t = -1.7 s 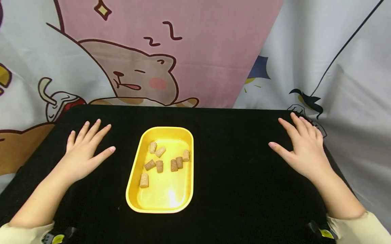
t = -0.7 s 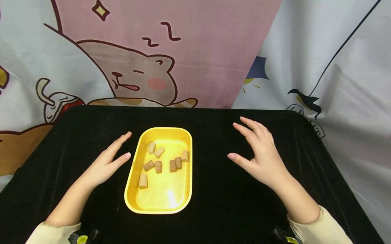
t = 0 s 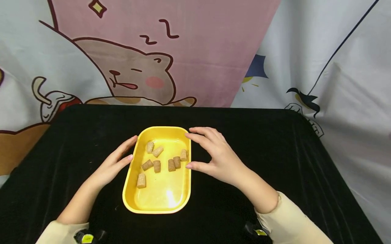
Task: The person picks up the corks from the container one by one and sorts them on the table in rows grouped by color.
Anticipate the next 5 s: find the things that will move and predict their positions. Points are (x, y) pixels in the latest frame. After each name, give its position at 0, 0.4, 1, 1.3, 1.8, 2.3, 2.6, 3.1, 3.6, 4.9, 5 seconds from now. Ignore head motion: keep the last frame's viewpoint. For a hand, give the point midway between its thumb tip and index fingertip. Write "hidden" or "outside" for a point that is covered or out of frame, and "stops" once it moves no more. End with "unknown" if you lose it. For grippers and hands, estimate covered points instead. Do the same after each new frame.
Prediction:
brown cork: (157, 166) (157, 166) (157, 166) (157, 166) (157, 166) (157, 166) (156, 166) (154, 161) (156, 158) (196, 137) (200, 137)
right hand: (190, 151) (171, 156) (159, 159) (157, 163) (158, 168) (159, 169) (159, 168) (157, 164) (159, 160) (201, 139) (204, 139)

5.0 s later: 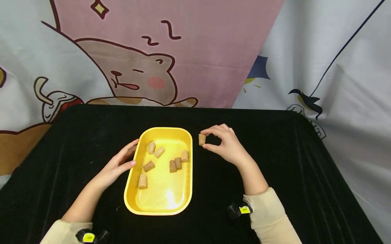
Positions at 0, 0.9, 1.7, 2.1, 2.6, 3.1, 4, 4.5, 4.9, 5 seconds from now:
brown cork: (202, 139) (206, 147) stops
right hand: (206, 140) (211, 148) (211, 149) (211, 145) (206, 142) (191, 148) (157, 157) (153, 162) (154, 165) (154, 165)

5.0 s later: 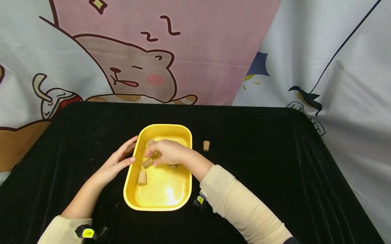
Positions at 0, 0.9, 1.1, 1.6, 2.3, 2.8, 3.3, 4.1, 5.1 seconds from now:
brown cork: (148, 163) (147, 160) (148, 158) (155, 154) (180, 149) (199, 142) (214, 134) (217, 137) (216, 146)
right hand: (154, 162) (153, 160) (154, 158) (161, 155) (188, 151) (207, 143) (222, 134) (225, 134) (220, 141)

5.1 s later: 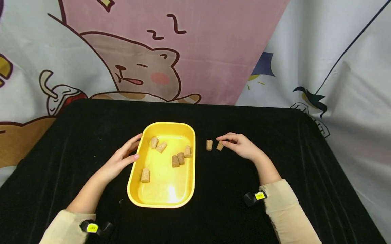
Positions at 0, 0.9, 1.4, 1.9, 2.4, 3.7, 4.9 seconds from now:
right hand: (224, 141) (223, 142) (223, 142) (222, 133) (206, 140) (181, 158) (183, 157)

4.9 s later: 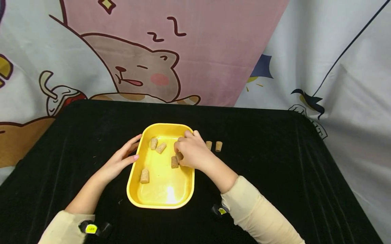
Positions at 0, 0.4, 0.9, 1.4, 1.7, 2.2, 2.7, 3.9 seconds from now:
brown cork: (180, 156) (179, 153) (181, 150) (194, 149) (206, 148) (222, 144) (230, 144) (229, 147)
right hand: (183, 157) (182, 156) (185, 152) (198, 151) (210, 150) (227, 147) (235, 146) (234, 148)

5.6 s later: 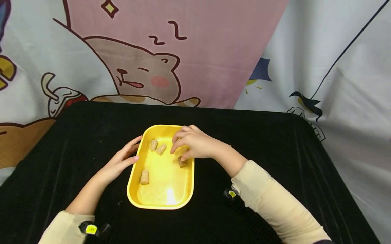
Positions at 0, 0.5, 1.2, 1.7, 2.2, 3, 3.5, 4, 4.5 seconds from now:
brown cork: (182, 162) (182, 162) (182, 162) (183, 162) (182, 164) (176, 160) (177, 148) (190, 142) (217, 137)
right hand: (180, 157) (182, 161) (184, 163) (184, 165) (185, 167) (180, 160) (181, 150) (195, 144) (222, 140)

